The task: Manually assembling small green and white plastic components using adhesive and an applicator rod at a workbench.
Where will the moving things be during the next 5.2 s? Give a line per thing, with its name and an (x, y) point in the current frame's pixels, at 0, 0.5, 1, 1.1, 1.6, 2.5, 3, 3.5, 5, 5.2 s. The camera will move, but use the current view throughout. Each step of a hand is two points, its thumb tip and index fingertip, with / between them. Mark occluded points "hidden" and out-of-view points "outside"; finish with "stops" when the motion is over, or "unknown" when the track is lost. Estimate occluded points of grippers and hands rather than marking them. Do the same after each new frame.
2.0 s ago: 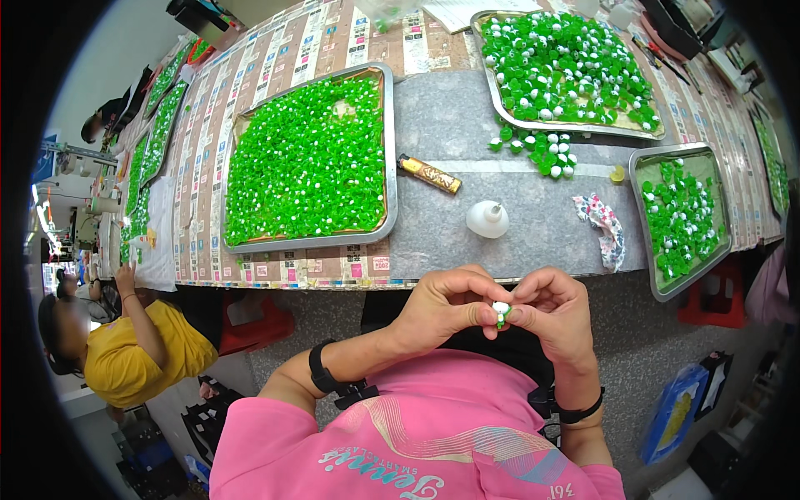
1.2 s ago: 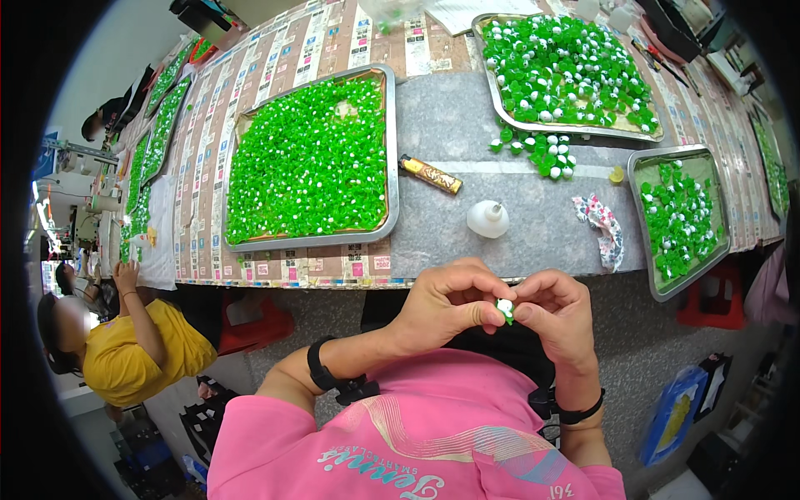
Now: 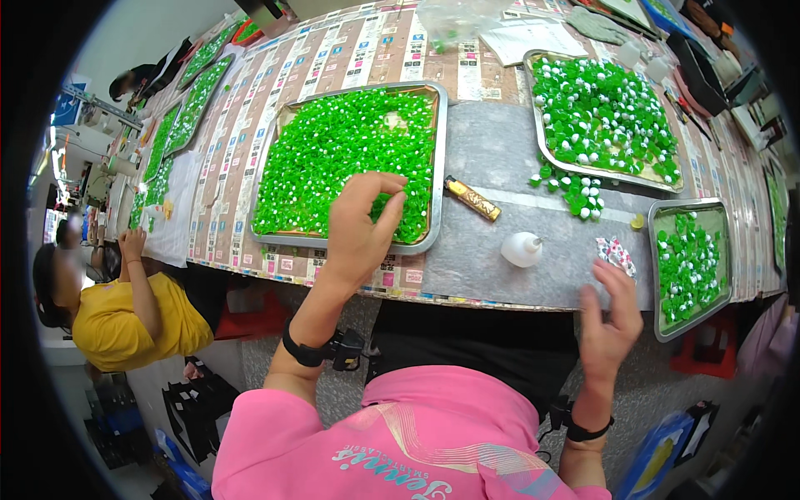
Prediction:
translucent white glue bottle: (521, 250) (540, 268) (561, 308) (559, 311) (592, 333) (582, 327) (591, 328) (586, 327) (527, 245) (526, 242)
small green plastic body piece: hidden (477, 268) (517, 296) (510, 291) (508, 289) (508, 291) (511, 292) (512, 292) (490, 288) (487, 288)
left hand: (402, 197)/(401, 190) (462, 268)/(469, 258) (511, 298)/(523, 287) (508, 299)/(520, 287) (499, 293)/(509, 284) (501, 294)/(504, 283) (503, 286)/(506, 288) (503, 285)/(506, 289) (483, 285)/(485, 278) (481, 287)/(482, 279)
right hand: (591, 289)/(600, 268) (519, 275)/(537, 242) (529, 317)/(550, 278) (530, 321)/(555, 279) (558, 344)/(594, 314) (553, 338)/(583, 316) (561, 339)/(590, 317) (558, 337)/(586, 316) (517, 262)/(531, 233) (551, 258)/(556, 225)

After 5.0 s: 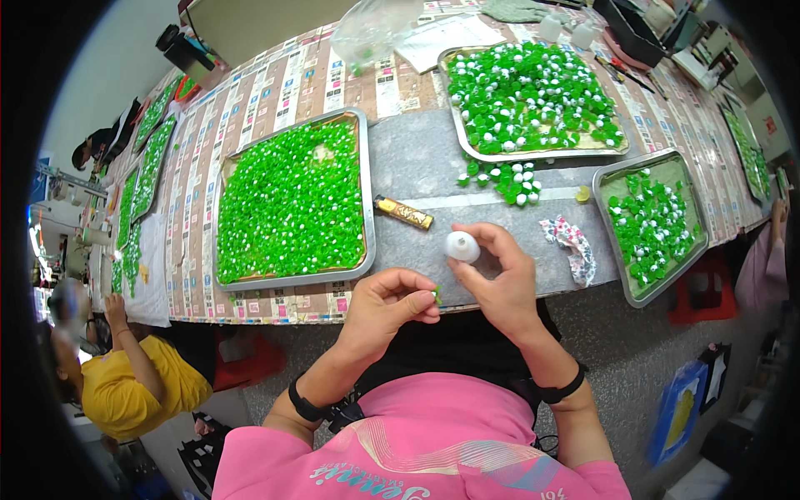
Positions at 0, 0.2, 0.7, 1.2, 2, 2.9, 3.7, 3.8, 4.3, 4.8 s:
small green plastic body piece: (436, 295) (433, 296) (441, 303) (455, 305) (463, 308) (470, 317) (470, 335) stops
round green and white plastic head: hidden hidden (522, 203) (497, 289) (473, 308) (477, 316) (478, 330) stops
left hand: (428, 294)/(430, 287) (427, 296)/(427, 288) (434, 303)/(436, 297) (444, 303)/(450, 297) (452, 306)/(460, 299) (460, 317)/(463, 315) (468, 322)/(472, 317) (468, 324)/(476, 317) (471, 333)/(486, 322) (467, 331)/(478, 320)
right hand: (459, 265)/(467, 233) (492, 253)/(488, 219) (523, 216)/(524, 204) (497, 294)/(498, 278) (477, 318)/(479, 300) (480, 329)/(484, 319) (486, 336)/(487, 325) (486, 337)/(488, 326) (491, 329)/(491, 310) (486, 338)/(481, 310)

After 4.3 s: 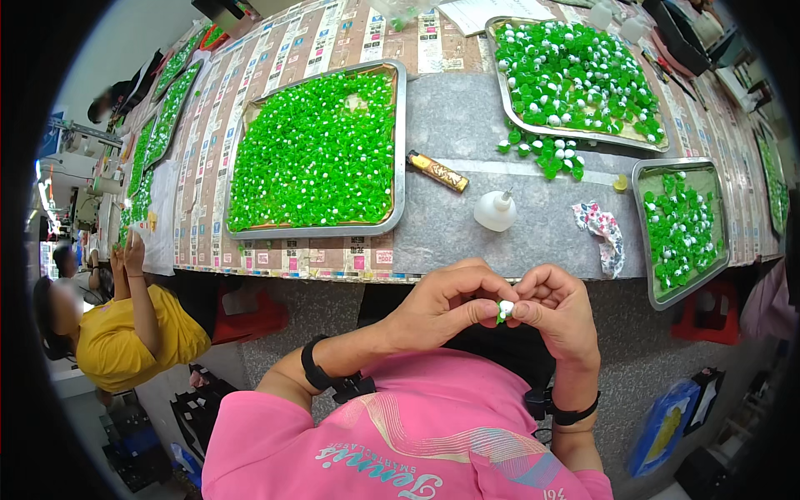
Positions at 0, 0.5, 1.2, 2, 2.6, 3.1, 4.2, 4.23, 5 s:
translucent white glue bottle: (495, 210) (495, 210) (495, 210) (495, 210) (495, 210) (495, 210) (531, 251) (538, 258) (567, 307)
small green plastic body piece: (501, 317) (497, 313) (497, 315) (514, 300) (554, 279) hidden hidden hidden hidden
round green and white plastic head: (506, 306) (503, 303) (500, 304) (519, 296) (559, 274) hidden hidden hidden hidden
small green plastic body piece: hidden hidden hidden hidden hidden hidden (449, 246) (455, 247) (481, 265)
left hand: (496, 309)/(512, 299) (492, 306)/(506, 295) (494, 309)/(501, 296) (501, 310)/(517, 283) (501, 307)/(511, 269) (339, 188)/(335, 172) (437, 243)/(447, 233) (443, 249)/(454, 238) (474, 268)/(478, 258)
right hand: (517, 307)/(517, 287) (510, 316)/(509, 285) (509, 312)/(513, 294) (522, 307)/(523, 277) (565, 283)/(569, 256) (689, 248)/(702, 234) (514, 262)/(530, 219) (521, 270)/(538, 227) (535, 320)/(569, 291)

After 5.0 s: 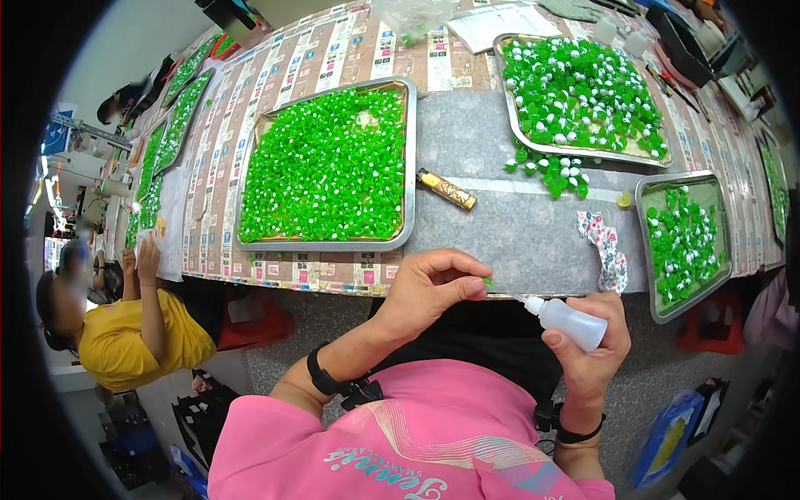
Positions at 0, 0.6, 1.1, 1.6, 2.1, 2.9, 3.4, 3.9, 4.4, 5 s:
translucent white glue bottle: (570, 322) (569, 323) (571, 320) (567, 320) (563, 323) (514, 242) (503, 232) stops
small green plastic body piece: (488, 281) (490, 282) (492, 281) (492, 282) (491, 284) (474, 286) (479, 291) (486, 296) (492, 300) (496, 304)
round green and white plastic head: hidden hidden hidden hidden hidden hidden hidden (542, 264) (509, 303) (506, 304)
left hand: (480, 285)/(485, 275) (481, 285)/(486, 276) (483, 277)/(488, 280) (483, 278)/(488, 282) (483, 281)/(489, 279) (465, 281)/(469, 275) (470, 287)/(476, 281) (477, 292)/(485, 286) (482, 296)/(488, 287) (488, 300)/(495, 293)
right hand: (539, 335)/(572, 307) (537, 333)/(571, 305) (540, 330)/(572, 302) (538, 329)/(570, 302) (532, 333)/(565, 305) (502, 256)/(517, 232) (557, 205)/(562, 189) (548, 271)/(544, 255) (519, 303)/(509, 289) (510, 314)/(511, 294)

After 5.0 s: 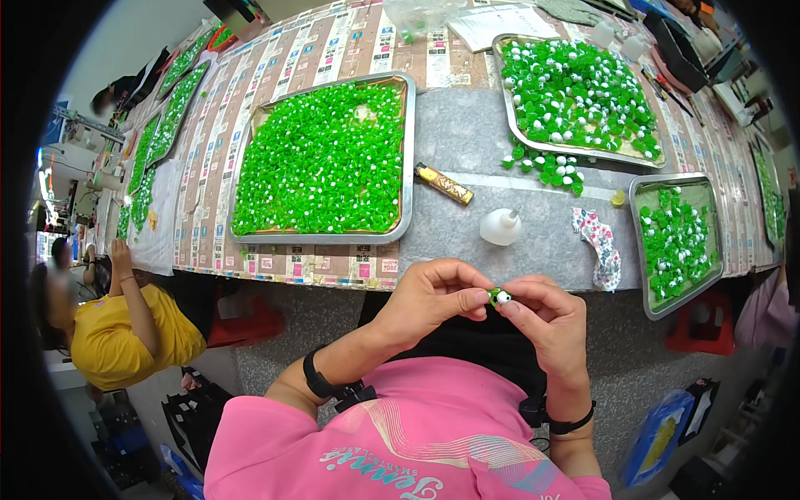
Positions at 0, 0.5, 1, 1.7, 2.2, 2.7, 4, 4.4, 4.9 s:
small green plastic body piece: (492, 297) (495, 298) (495, 302) (504, 302) (509, 311) stops
round green and white plastic head: (502, 297) (505, 299) (502, 304) (509, 302) (512, 311) stops
left hand: (484, 293)/(491, 287) (484, 295)/(489, 289) (484, 302)/(490, 295) (494, 304)/(498, 298) (502, 305)/(502, 303) (503, 309)/(514, 292) (499, 303)/(515, 292) (502, 307)/(514, 295) (506, 314)/(511, 296)
right hand: (506, 308)/(507, 288) (509, 310)/(511, 294) (508, 314)/(512, 300) (512, 315)/(518, 302) (516, 320)/(523, 312) (523, 302)/(521, 292) (510, 316)/(518, 297) (508, 320)/(516, 299) (517, 321)/(519, 302)

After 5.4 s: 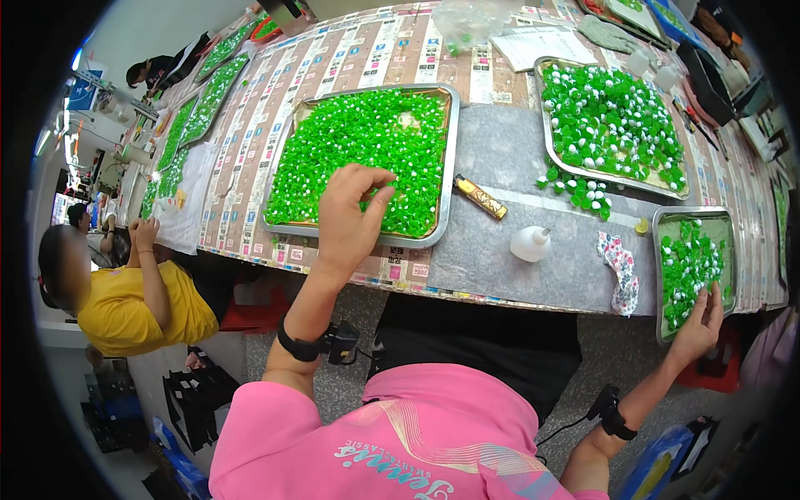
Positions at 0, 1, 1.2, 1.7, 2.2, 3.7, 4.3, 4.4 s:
translucent white glue bottle: (530, 244) (532, 242) (544, 249) (578, 315) (597, 329) (589, 335) stops
small green plastic body piece: hidden (412, 203) (421, 198) (503, 274) (513, 288) (512, 297) stops
left hand: (396, 195)/(394, 183) (405, 207)/(406, 197) (413, 207)/(417, 190) (494, 274)/(496, 267) (503, 283)/(510, 285) (504, 296)/(508, 287) stops
right hand: (705, 292)/(715, 284) (522, 254)/(538, 217) (527, 259)/(544, 225) (545, 330)/(585, 289) (564, 340)/(597, 320) (564, 346)/(591, 327) stops

